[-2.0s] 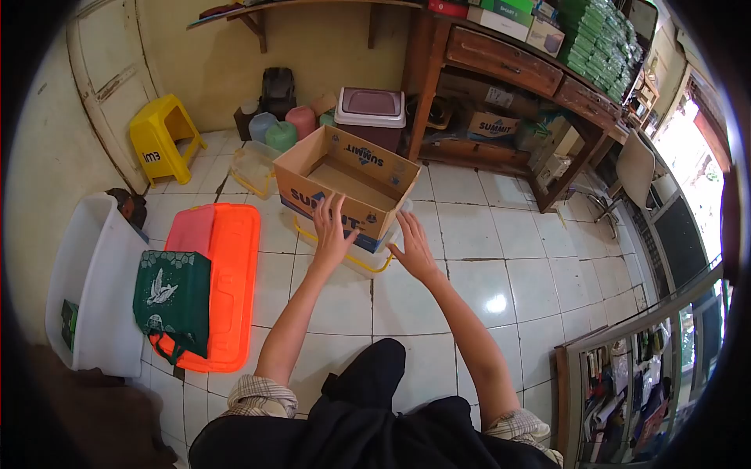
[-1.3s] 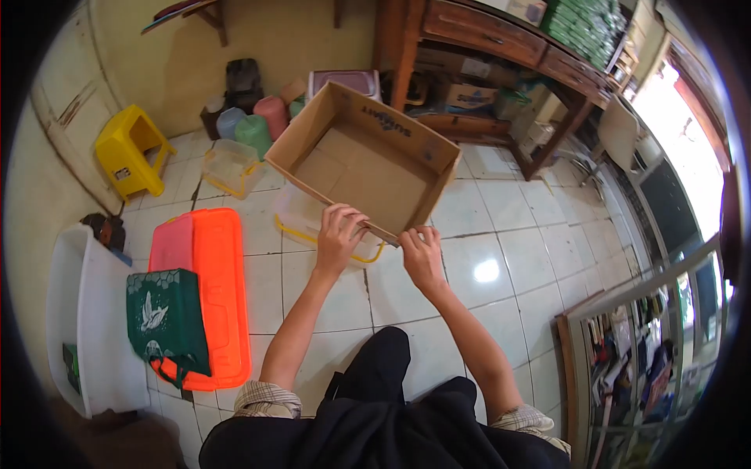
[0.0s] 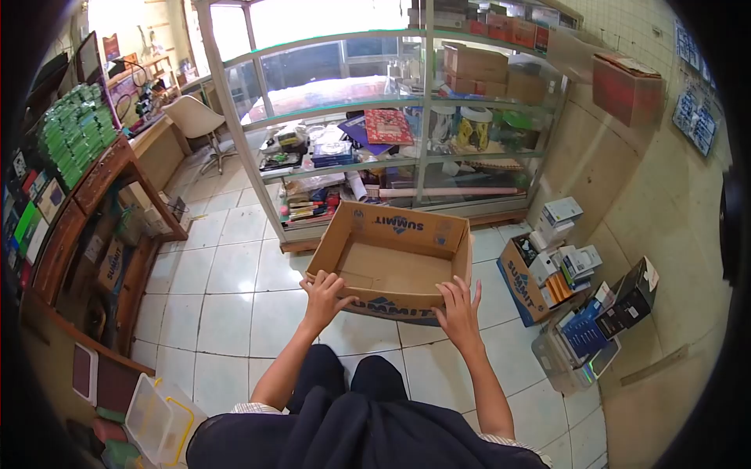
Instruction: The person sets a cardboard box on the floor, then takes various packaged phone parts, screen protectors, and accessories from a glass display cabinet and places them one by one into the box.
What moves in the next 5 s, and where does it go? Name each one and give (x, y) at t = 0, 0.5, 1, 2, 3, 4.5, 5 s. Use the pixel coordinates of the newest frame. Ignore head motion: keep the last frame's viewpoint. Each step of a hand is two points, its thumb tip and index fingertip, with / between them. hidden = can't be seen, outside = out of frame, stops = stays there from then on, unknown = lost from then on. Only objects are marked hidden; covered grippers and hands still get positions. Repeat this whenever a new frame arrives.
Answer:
open Summit cardboard box: (393, 260) (382, 269) (416, 261) (457, 255) (448, 258) stops
sliding glass door with cream handle: (467, 117) (467, 117) (467, 117) (467, 117) (467, 117) (456, 100) (455, 96)
left hand: (355, 300)/(342, 287) (346, 302)/(336, 290) (381, 279)/(381, 272) (416, 259)/(419, 253) (391, 90)/(381, 79) (377, 91)/(378, 84) (385, 86)/(383, 82)
right hand: (439, 309)/(441, 286) (421, 315)/(427, 305) (451, 293)/(456, 282) (488, 292)/(484, 282) (419, 75)/(415, 58) (399, 78)/(405, 60) (399, 77)/(414, 64)

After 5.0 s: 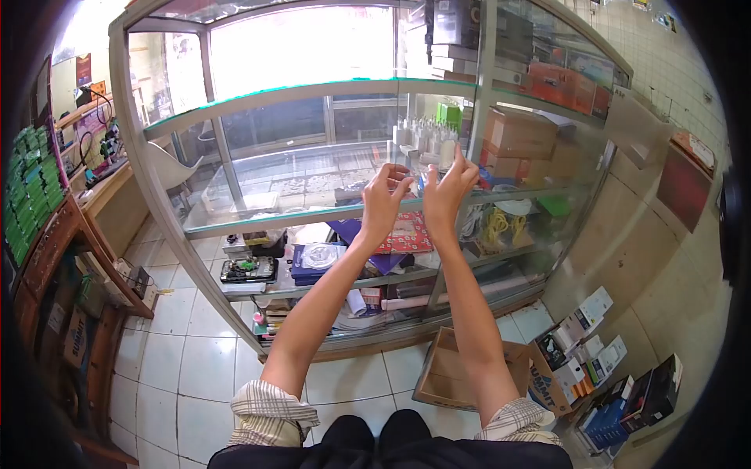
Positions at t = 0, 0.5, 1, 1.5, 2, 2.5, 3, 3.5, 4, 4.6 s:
open Summit cardboard box: (458, 371) (458, 371) (458, 371) (458, 371) (458, 371) (458, 371) (458, 371) (477, 370) (475, 364) (481, 360)
sliding glass door with cream handle: (499, 188) (495, 193) (409, 195) (320, 206) (306, 211) (327, 215) stops
left hand: (409, 180)/(404, 171) (406, 179)/(403, 172) (303, 188)/(301, 182) (212, 204)/(211, 198) (198, 207)/(191, 197) (227, 241)/(186, 217) (405, 370)/(391, 342) (427, 381)/(423, 361) (423, 379)/(431, 361) (439, 368)/(443, 346)
right hand: (435, 168)/(461, 146) (437, 168)/(458, 146) (344, 179)/(350, 150) (242, 193)/(237, 166) (223, 198)/(216, 170) (267, 251)/(254, 221) (496, 361)/(499, 349) (523, 388)/(523, 377) (524, 376)/(522, 364) (537, 334)/(536, 325)

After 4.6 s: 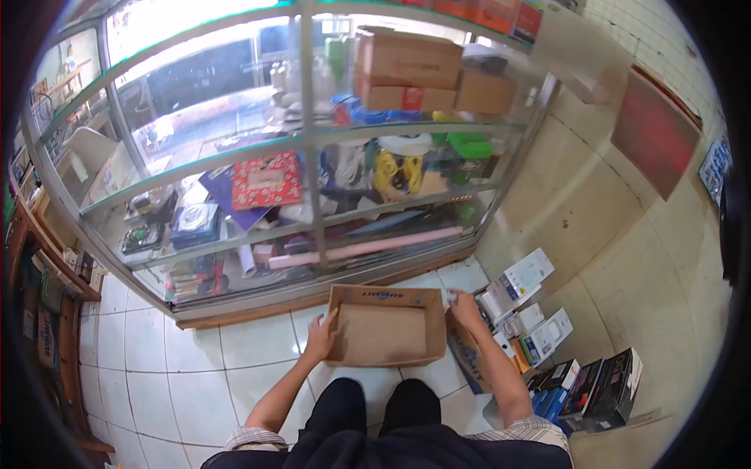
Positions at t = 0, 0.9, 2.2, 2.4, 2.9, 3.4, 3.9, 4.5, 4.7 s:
sliding glass door with round-marked handle: (422, 123) (405, 97) (259, 140) (245, 148) (215, 162) (222, 136) stops
orange and cream Redmi box: (478, 1) (478, 1) (478, 1) (478, 1) (478, 1) (478, 1) outside outside outside
left hand: (332, 334)/(334, 310) (473, 121)/(501, 83) unknown
right hand: (450, 301)/(451, 290) (527, 95)/(534, 96) (391, 81)/(401, 71) (370, 85)/(377, 71) (337, 90)/(344, 69) (436, 53)/(436, 31) outside outside outside

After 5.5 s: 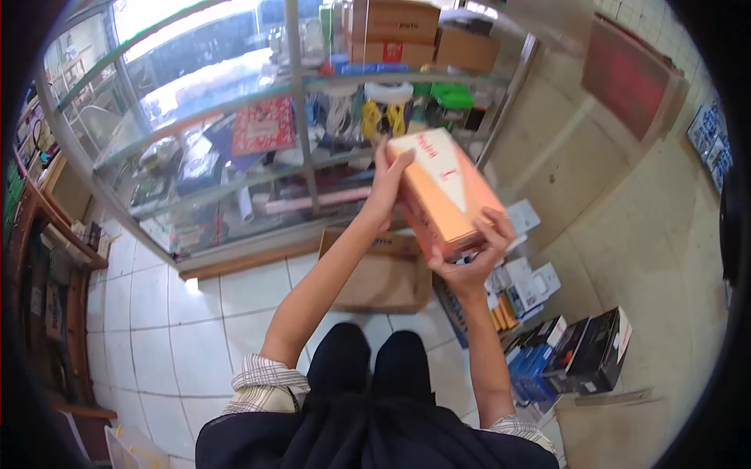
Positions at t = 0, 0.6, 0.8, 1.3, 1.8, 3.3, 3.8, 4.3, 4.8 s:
orange and cream Redmi box: (446, 193) (380, 269) (392, 269) (387, 273) (411, 275) (410, 283) stops
red, blue and cream Redmi box: hidden hidden hidden hidden hidden outside outside outside (442, 217)
left hand: (411, 157)/(395, 147) (364, 254)/(355, 253) (383, 255)/(370, 250) (390, 269)/(369, 267) (408, 275)/(396, 259) outside outside outside (424, 218)/(411, 191)
right hand: (437, 240)/(483, 218) (387, 292)/(397, 262) (392, 287)/(406, 266) (384, 291)/(402, 266) (400, 292)/(419, 272) outside outside outside (413, 254)/(447, 233)

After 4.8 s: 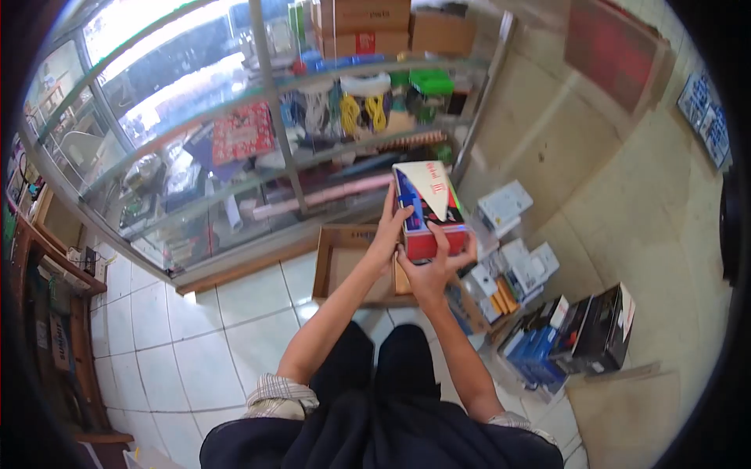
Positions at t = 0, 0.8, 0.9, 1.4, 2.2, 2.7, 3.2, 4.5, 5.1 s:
red, blue and cream Redmi box: (429, 209) (415, 255) stops
flat black and gold package: outside outside outside outside outside outside outside (377, 268) (376, 256)
left hand: (411, 211)/(396, 184) (405, 260)/(394, 238) (413, 251)/(401, 241) (413, 248)/(403, 223) outside outside outside (366, 288)/(363, 266) (363, 265)/(361, 244)
right hand: (404, 248)/(436, 225) (403, 285)/(421, 267) (404, 282)/(419, 265) (405, 275)/(417, 250) outside outside outside (373, 284)/(382, 270) (369, 272)/(375, 259)

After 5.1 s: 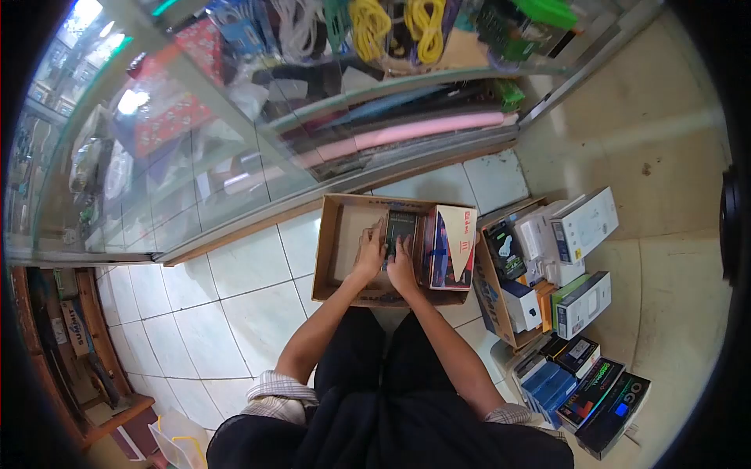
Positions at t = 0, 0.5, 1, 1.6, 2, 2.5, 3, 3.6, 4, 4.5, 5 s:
flat black and gold package: (400, 234) (406, 252) (406, 252) (406, 252) (406, 252) (406, 252) hidden hidden hidden hidden hidden
flat black and gold package: hidden hidden hidden hidden hidden hidden (392, 261) (400, 236) (400, 238) (404, 265) (404, 265)

